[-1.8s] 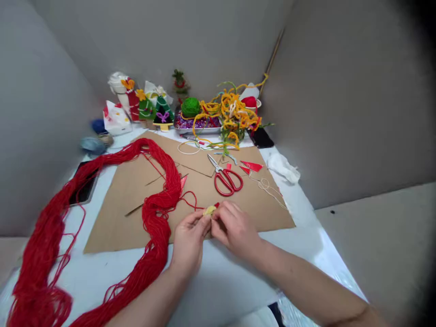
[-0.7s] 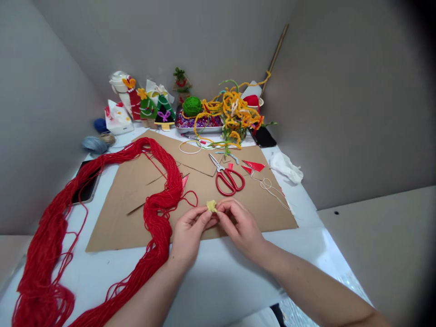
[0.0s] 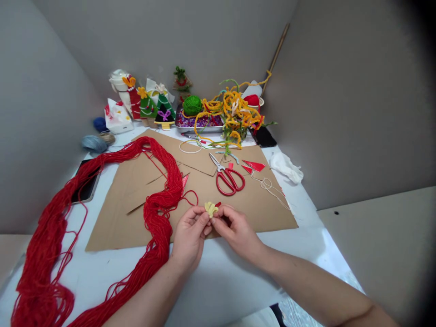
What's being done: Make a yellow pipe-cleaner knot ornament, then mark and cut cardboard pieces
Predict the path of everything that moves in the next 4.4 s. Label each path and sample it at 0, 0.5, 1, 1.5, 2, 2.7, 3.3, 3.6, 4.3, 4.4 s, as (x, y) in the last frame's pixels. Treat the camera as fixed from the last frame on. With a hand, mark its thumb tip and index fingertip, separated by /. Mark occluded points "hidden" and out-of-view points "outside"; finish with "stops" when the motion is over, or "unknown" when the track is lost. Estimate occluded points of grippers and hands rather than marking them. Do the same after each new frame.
yellow pipe-cleaner knot: (211, 209) (213, 215) (214, 213) (215, 214) (221, 215) (218, 214) (216, 216) (216, 218) (218, 209) (219, 207)
left hand: (210, 212)/(206, 214) (214, 216)/(211, 218) (219, 221)/(213, 217) (217, 221)/(214, 217) (215, 219)/(220, 215) (215, 213)/(217, 218) (218, 217)/(216, 219) (216, 219)/(213, 229) (220, 217)/(220, 225) (220, 219)/(219, 216)
right hand: (213, 217)/(215, 225) (217, 218)/(220, 219) (218, 215)/(221, 218) (220, 214)/(223, 212) (218, 218)/(214, 210) (221, 213)/(223, 212) (220, 219)/(221, 218) (219, 220)/(221, 220) (219, 212)/(217, 216) (221, 210)/(218, 213)

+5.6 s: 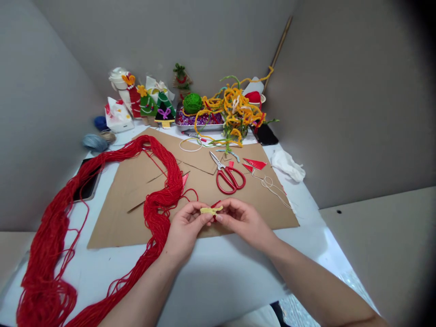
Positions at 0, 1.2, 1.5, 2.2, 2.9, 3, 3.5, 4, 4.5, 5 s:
yellow pipe-cleaner knot: (211, 211) (211, 213) (213, 215) (209, 212) (211, 215) (213, 214) (215, 215) (212, 214) (219, 221) (214, 209)
left hand: (213, 214)/(209, 212) (215, 215)/(210, 211) (215, 215)/(211, 215) (209, 213)/(207, 211) (215, 216)/(211, 216) (213, 217)/(211, 218) (212, 216)/(209, 215) (214, 215)/(211, 214) (211, 229)/(219, 231) (212, 212)/(211, 208)
right hand: (217, 215)/(215, 213) (222, 211)/(220, 215) (223, 211)/(221, 215) (229, 207)/(217, 200) (219, 214)/(221, 224) (218, 214)/(222, 224) (224, 208)/(221, 216) (220, 216)/(219, 220) (217, 224)/(224, 227) (220, 213)/(219, 219)

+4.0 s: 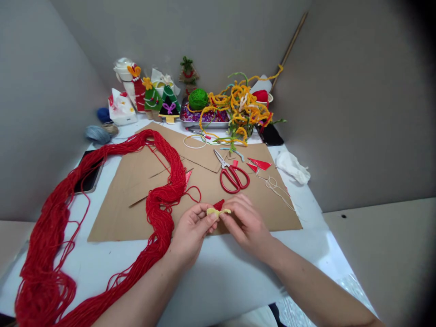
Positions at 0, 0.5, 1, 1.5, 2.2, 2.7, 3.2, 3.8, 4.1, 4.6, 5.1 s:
yellow pipe-cleaner knot: (217, 213) (223, 220) (218, 208) (208, 205) (219, 214) (216, 211) (213, 208) (220, 213) (219, 210) (212, 208) (208, 206)
left hand: (219, 214)/(215, 213) (215, 227)/(223, 230) (217, 211)/(215, 207) (213, 211)/(213, 207) (213, 216)/(219, 220) (223, 218)/(223, 221) (219, 216)/(218, 219) (216, 219)/(219, 217) (217, 217)/(221, 214) (214, 212)/(217, 214) (212, 211)/(214, 210)
right hand: (225, 215)/(223, 219) (221, 223)/(228, 226) (225, 212)/(223, 218) (217, 216)/(215, 214) (220, 220)/(216, 210) (223, 218)/(217, 205) (224, 216)/(224, 217) (223, 220)/(220, 207) (225, 216)/(219, 205) (229, 229)/(226, 209) (224, 226)/(216, 211)

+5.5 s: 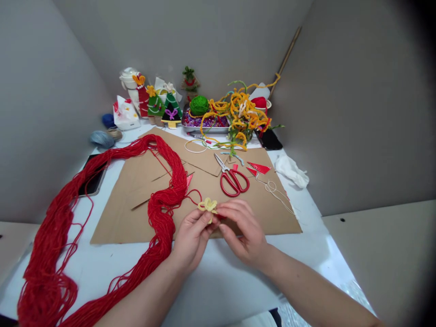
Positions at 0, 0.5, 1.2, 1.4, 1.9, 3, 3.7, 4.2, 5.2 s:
yellow pipe-cleaner knot: (208, 206) (211, 206) (213, 206) (213, 207) (213, 206) (214, 210) (220, 209) (218, 210) (215, 212)
left hand: (211, 212)/(213, 215) (211, 212)/(214, 217) (213, 212)/(214, 216) (213, 213)/(213, 219) (215, 214)/(212, 218) (217, 215)/(214, 208) (213, 210)/(209, 199) (222, 218)/(213, 209) (218, 214)/(209, 207)
right hand: (224, 226)/(217, 212) (223, 215)/(224, 217) (220, 217)/(219, 216) (222, 214)/(221, 215) (224, 214)/(221, 215) (224, 214)/(222, 217) (226, 209)/(227, 213) (223, 211)/(224, 214) (220, 214)/(221, 219)

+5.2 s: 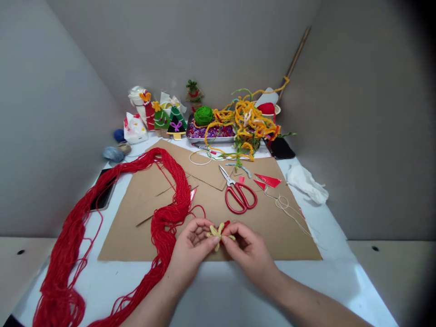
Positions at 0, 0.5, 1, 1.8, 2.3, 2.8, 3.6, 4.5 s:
left hand: (220, 238)/(211, 228) (214, 231)/(210, 224) (220, 238)/(215, 227) (222, 242)/(216, 232) (212, 230)/(208, 227) (214, 231)/(208, 228) (218, 236)/(214, 234) (222, 237)/(216, 234)
right hand: (223, 237)/(224, 242) (230, 232)/(224, 228) (228, 232)/(229, 233) (229, 243)/(221, 243) (225, 238)/(222, 238) (221, 248)/(222, 239) (227, 250)/(220, 251) (225, 242)/(220, 237)

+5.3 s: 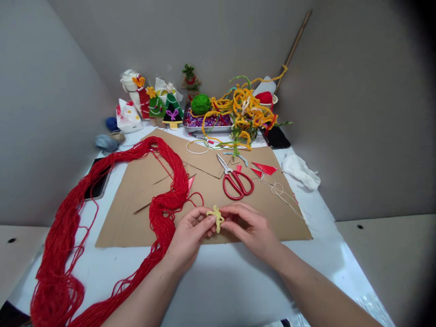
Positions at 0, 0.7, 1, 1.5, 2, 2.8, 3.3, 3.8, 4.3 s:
yellow pipe-cleaner knot: (217, 216) (215, 217) (216, 219) (218, 220) (215, 218) (216, 220) (221, 226) (217, 222) (216, 222)
left hand: (216, 216)/(215, 218) (219, 219)/(213, 218) (220, 221)/(215, 219) (224, 225)/(218, 221) (219, 220)/(213, 216) (222, 224)/(216, 219) (226, 228)/(220, 224) (221, 222)/(215, 220) (218, 219)/(216, 216)
right hand: (224, 224)/(219, 214) (225, 224)/(218, 226) (224, 225)/(218, 218) (224, 226)/(220, 222) (222, 227)/(218, 221) (225, 224)/(219, 225) (227, 223)/(222, 222) (226, 223)/(228, 229) (225, 219)/(225, 220)

